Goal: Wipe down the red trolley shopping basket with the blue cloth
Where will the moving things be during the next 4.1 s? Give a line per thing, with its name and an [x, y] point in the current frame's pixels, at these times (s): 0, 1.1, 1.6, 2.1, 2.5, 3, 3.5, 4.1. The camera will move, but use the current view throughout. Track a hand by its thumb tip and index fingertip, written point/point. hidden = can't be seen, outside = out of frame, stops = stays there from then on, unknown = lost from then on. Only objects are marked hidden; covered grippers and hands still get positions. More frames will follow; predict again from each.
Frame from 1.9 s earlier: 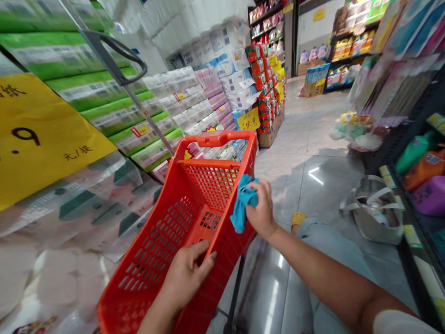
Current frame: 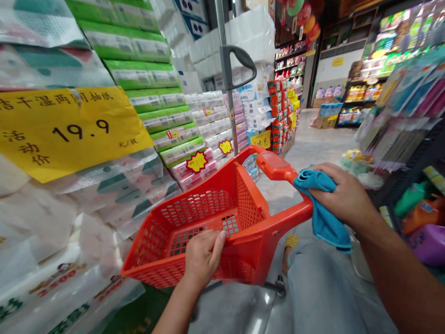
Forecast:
red trolley shopping basket: [219, 225] [210, 242] [206, 267] [198, 283] [193, 266] [199, 267] [194, 290] [205, 284]
blue cloth: [321, 204] [299, 237] [312, 269] [301, 264] [277, 284] [310, 278] outside outside
left hand: [225, 234]/[227, 247] outside unknown
right hand: [304, 186]/[302, 182] [276, 210]/[271, 209] [281, 234]/[273, 234] [286, 236]/[278, 230] [272, 259]/[262, 247] [294, 245]/[289, 238] outside outside

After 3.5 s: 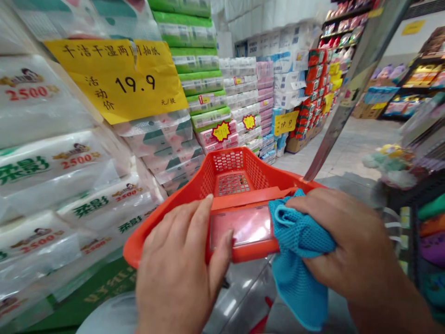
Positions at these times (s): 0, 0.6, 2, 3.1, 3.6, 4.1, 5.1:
red trolley shopping basket: [233, 190] [239, 191] [206, 195] [222, 207] [220, 200] stops
blue cloth: [299, 249] [311, 265] [253, 206] [224, 251] [226, 226] [238, 220] [274, 207]
left hand: [232, 233]/[216, 204] [277, 235]/[271, 211] [207, 253]/[213, 265] unknown
right hand: [297, 230]/[288, 220] [306, 243]/[299, 233] [249, 193]/[243, 187] [218, 236]/[215, 235] [230, 215]/[224, 209] [243, 212]/[237, 205] [271, 205]/[269, 199]

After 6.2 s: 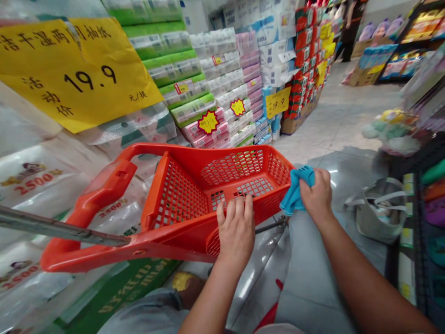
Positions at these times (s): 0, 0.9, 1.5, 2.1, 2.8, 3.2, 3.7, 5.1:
red trolley shopping basket: [205, 202] [212, 192] [212, 182] [214, 185] [215, 184] [215, 183] [214, 182] [217, 179]
blue cloth: [297, 188] [283, 190] [253, 193] [264, 193] [267, 191] [249, 200] [219, 241] [243, 227]
left hand: [249, 212]/[249, 197] [214, 208]/[219, 195] [217, 191]/[218, 189] [218, 193]/[220, 192] [219, 193]/[219, 192] [220, 192]/[219, 192] [220, 191]/[218, 192] [223, 187]/[219, 191]
right hand: [295, 183]/[296, 176] [287, 180]/[297, 178] [260, 188]/[264, 180] [266, 192]/[272, 183] [267, 191]/[272, 185] [249, 202]/[252, 191] [225, 234]/[221, 227] [240, 220]/[243, 218]

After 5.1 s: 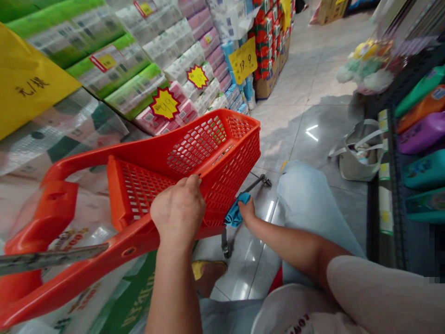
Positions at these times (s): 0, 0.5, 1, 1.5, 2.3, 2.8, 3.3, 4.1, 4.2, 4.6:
red trolley shopping basket: [186, 176] [185, 177] [183, 179] [182, 175] [193, 175] [185, 176] [176, 178] [175, 182] stops
blue cloth: [236, 211] [237, 190] [232, 186] [225, 179] [227, 174] [210, 195] [210, 200] [209, 230] [207, 230] [231, 218]
right hand: [232, 205]/[234, 202] [238, 183]/[242, 177] unknown

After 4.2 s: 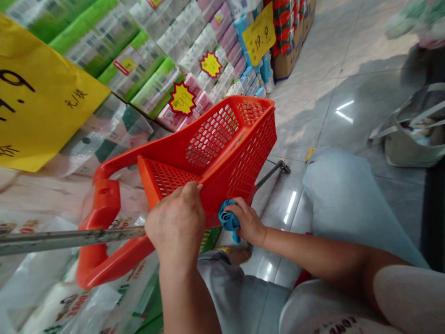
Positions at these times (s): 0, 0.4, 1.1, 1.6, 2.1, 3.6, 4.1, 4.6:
red trolley shopping basket: [198, 173] [199, 174] [205, 176] [216, 176] [214, 165] [201, 183] [208, 180] [214, 177]
blue cloth: [230, 219] [253, 208] [274, 164] [288, 165] [299, 160] [299, 159] [299, 180] [298, 202]
left hand: [196, 189]/[193, 197] [195, 191]/[193, 196] [196, 212]/[196, 201] [199, 210]/[197, 202] [188, 191]/[187, 197] [235, 192]/[237, 184] unknown
right hand: [231, 225]/[221, 213] [254, 200]/[251, 191] [279, 151]/[284, 146] [293, 152]/[300, 147] [298, 152]/[303, 148] [293, 143]/[284, 132] unknown

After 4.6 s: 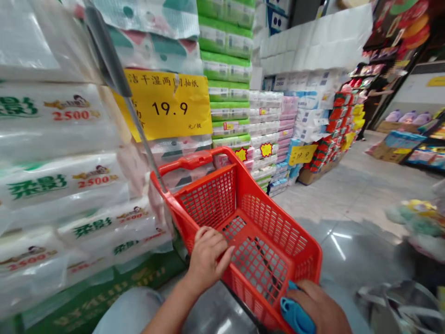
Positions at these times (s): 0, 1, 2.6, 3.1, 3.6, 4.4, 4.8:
red trolley shopping basket: [240, 232] [220, 243] [195, 250] [195, 248] [200, 245] [204, 234] [205, 230]
blue cloth: [297, 314] [294, 328] outside outside outside [205, 296] [198, 259]
left hand: [233, 249]/[229, 260] [208, 306]/[215, 272] [184, 307]/[170, 273] [187, 303]/[177, 270] [188, 305]/[171, 271] [180, 261]/[171, 230] [181, 260]/[171, 231]
right hand: [298, 313]/[287, 298] [293, 319]/[280, 300] outside outside outside [201, 289]/[199, 280] [201, 248]/[199, 248]

